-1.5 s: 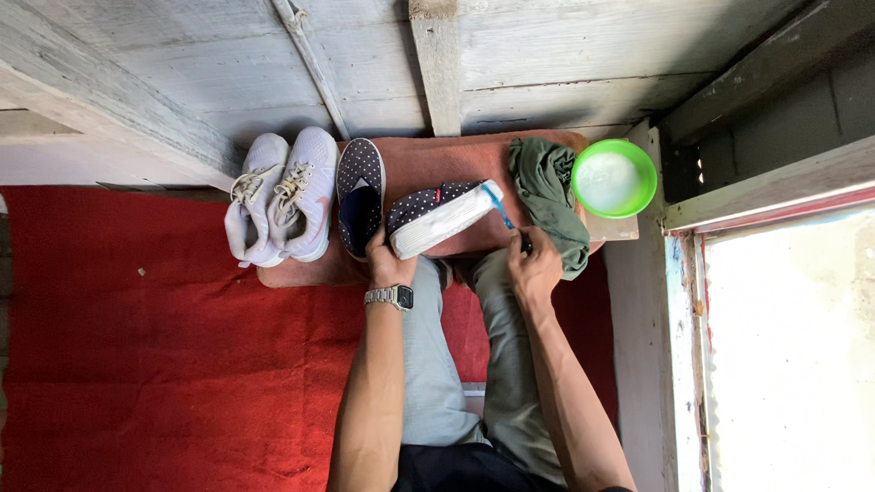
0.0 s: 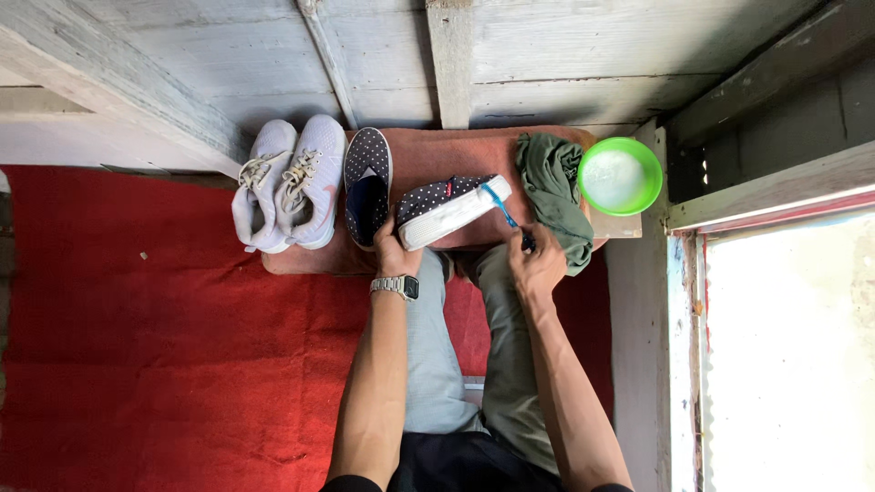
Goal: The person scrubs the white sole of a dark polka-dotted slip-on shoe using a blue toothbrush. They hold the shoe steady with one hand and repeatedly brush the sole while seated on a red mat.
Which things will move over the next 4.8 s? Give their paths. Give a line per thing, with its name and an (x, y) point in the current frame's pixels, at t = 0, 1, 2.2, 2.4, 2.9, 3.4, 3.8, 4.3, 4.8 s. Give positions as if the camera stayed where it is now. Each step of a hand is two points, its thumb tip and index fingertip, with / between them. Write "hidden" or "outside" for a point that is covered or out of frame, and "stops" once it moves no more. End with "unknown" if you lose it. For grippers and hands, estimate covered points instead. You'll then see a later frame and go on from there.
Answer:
blue toothbrush: (507, 216) (510, 212) (505, 216) (519, 212) (506, 219) (512, 213) (496, 222) (513, 211) (488, 224)
right hand: (517, 230)/(521, 233) (519, 228)/(522, 229) (515, 232)/(519, 234) (526, 227)/(526, 234) (517, 239)/(520, 242) (520, 233)/(523, 234) (506, 239)/(511, 246) (521, 229)/(523, 234) (500, 244)/(505, 253)

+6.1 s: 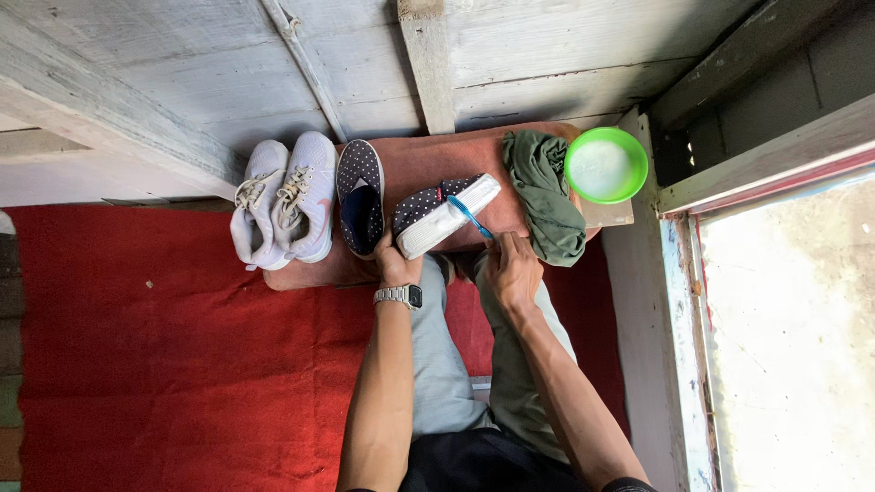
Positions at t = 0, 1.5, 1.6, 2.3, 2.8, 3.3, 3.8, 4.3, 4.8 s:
blue toothbrush: (476, 223) (493, 218) (487, 222) (490, 222) (484, 227) (481, 228) (491, 222) (481, 228) (481, 230)

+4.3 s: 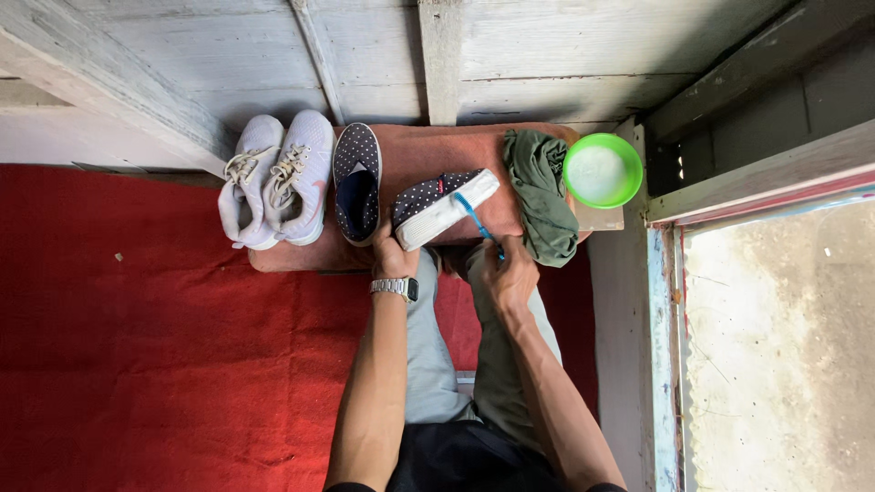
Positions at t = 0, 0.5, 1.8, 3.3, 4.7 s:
blue toothbrush: (479, 223) (479, 225) (471, 233) (483, 227) (454, 253)
left hand: (391, 208)/(396, 198) (394, 216)/(400, 207) (393, 222)/(400, 211) (395, 218)/(400, 208) (397, 224)/(404, 214)
right hand: (490, 242)/(497, 250) (489, 247)/(494, 254) (480, 248)/(485, 251) (492, 248)/(498, 253) (465, 273)/(468, 274)

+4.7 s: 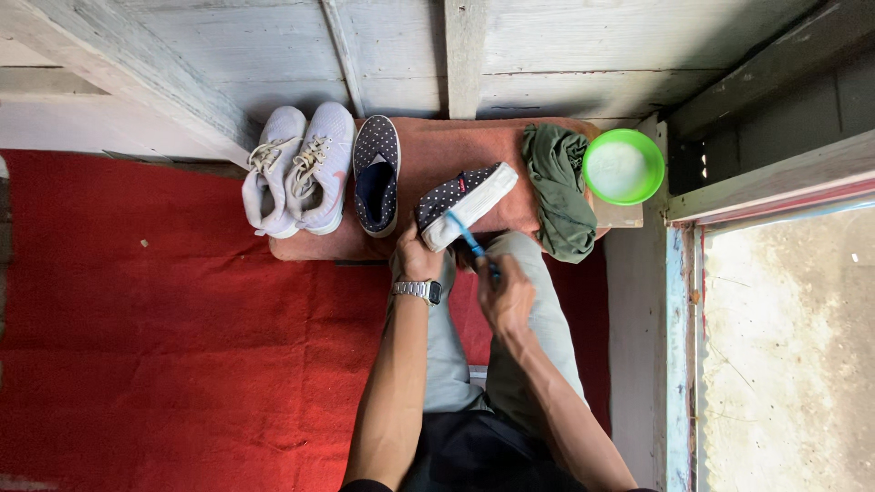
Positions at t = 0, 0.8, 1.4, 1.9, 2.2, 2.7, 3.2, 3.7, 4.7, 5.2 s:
blue toothbrush: (472, 242) (476, 240) (481, 241) (480, 243) (491, 234) (485, 233) (508, 221) (500, 230) (469, 240) (506, 221)
right hand: (481, 262)/(485, 263) (485, 259)/(491, 261) (490, 259)/(497, 264) (490, 260)/(495, 262) (502, 255)/(506, 250) (492, 248)/(499, 248) (517, 242)/(524, 244) (507, 248)/(515, 251) (483, 259)/(488, 258) (502, 237)/(493, 238)

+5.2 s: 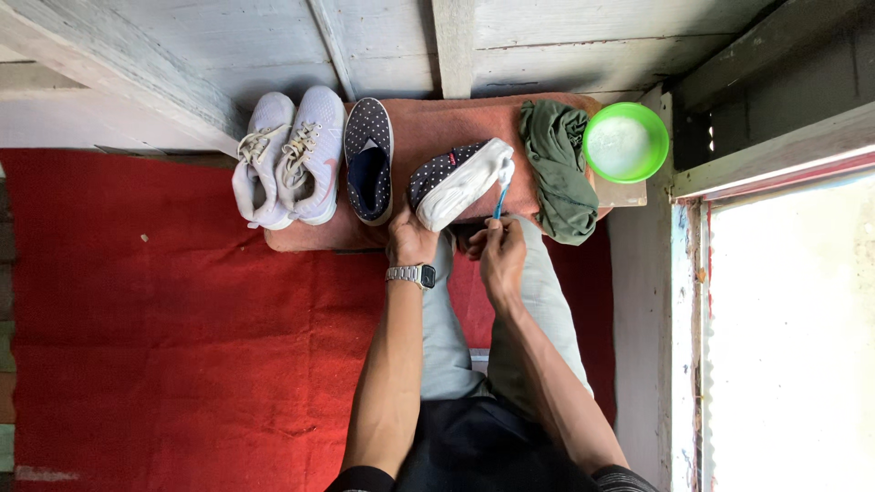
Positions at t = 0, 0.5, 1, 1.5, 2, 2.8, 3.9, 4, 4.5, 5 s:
blue toothbrush: (499, 205) (471, 212) (441, 234) (493, 195) (484, 203) (472, 218) (459, 230) (471, 217) (468, 219) (501, 199)
right hand: (496, 221)/(486, 223) (464, 229)/(457, 235) (445, 252)/(440, 258) (498, 216)/(502, 214) (496, 220)/(505, 220) (481, 237)/(488, 238) (476, 248)/(481, 254) (483, 239)/(489, 240) (482, 241)/(485, 244) (506, 218)/(513, 223)

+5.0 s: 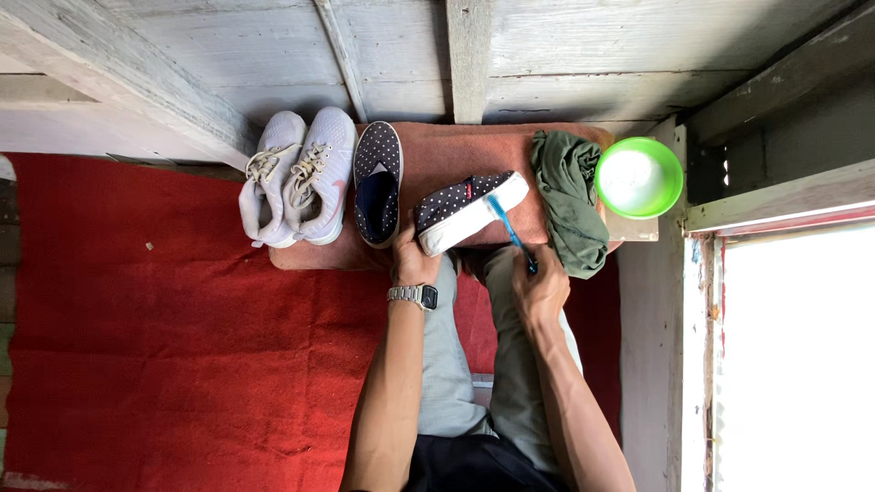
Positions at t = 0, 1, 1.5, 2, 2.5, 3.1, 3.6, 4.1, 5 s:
blue toothbrush: (511, 232) (502, 231) (525, 222) (532, 216) (531, 214) (534, 212) (530, 213) (513, 223) (507, 227)
right hand: (516, 251)/(523, 256) (507, 247)/(512, 244) (526, 236)/(532, 237) (532, 238)/(536, 236) (532, 234)/(538, 234) (536, 236)/(540, 234) (533, 234)/(539, 231) (514, 241)/(521, 241) (511, 246)/(518, 248)

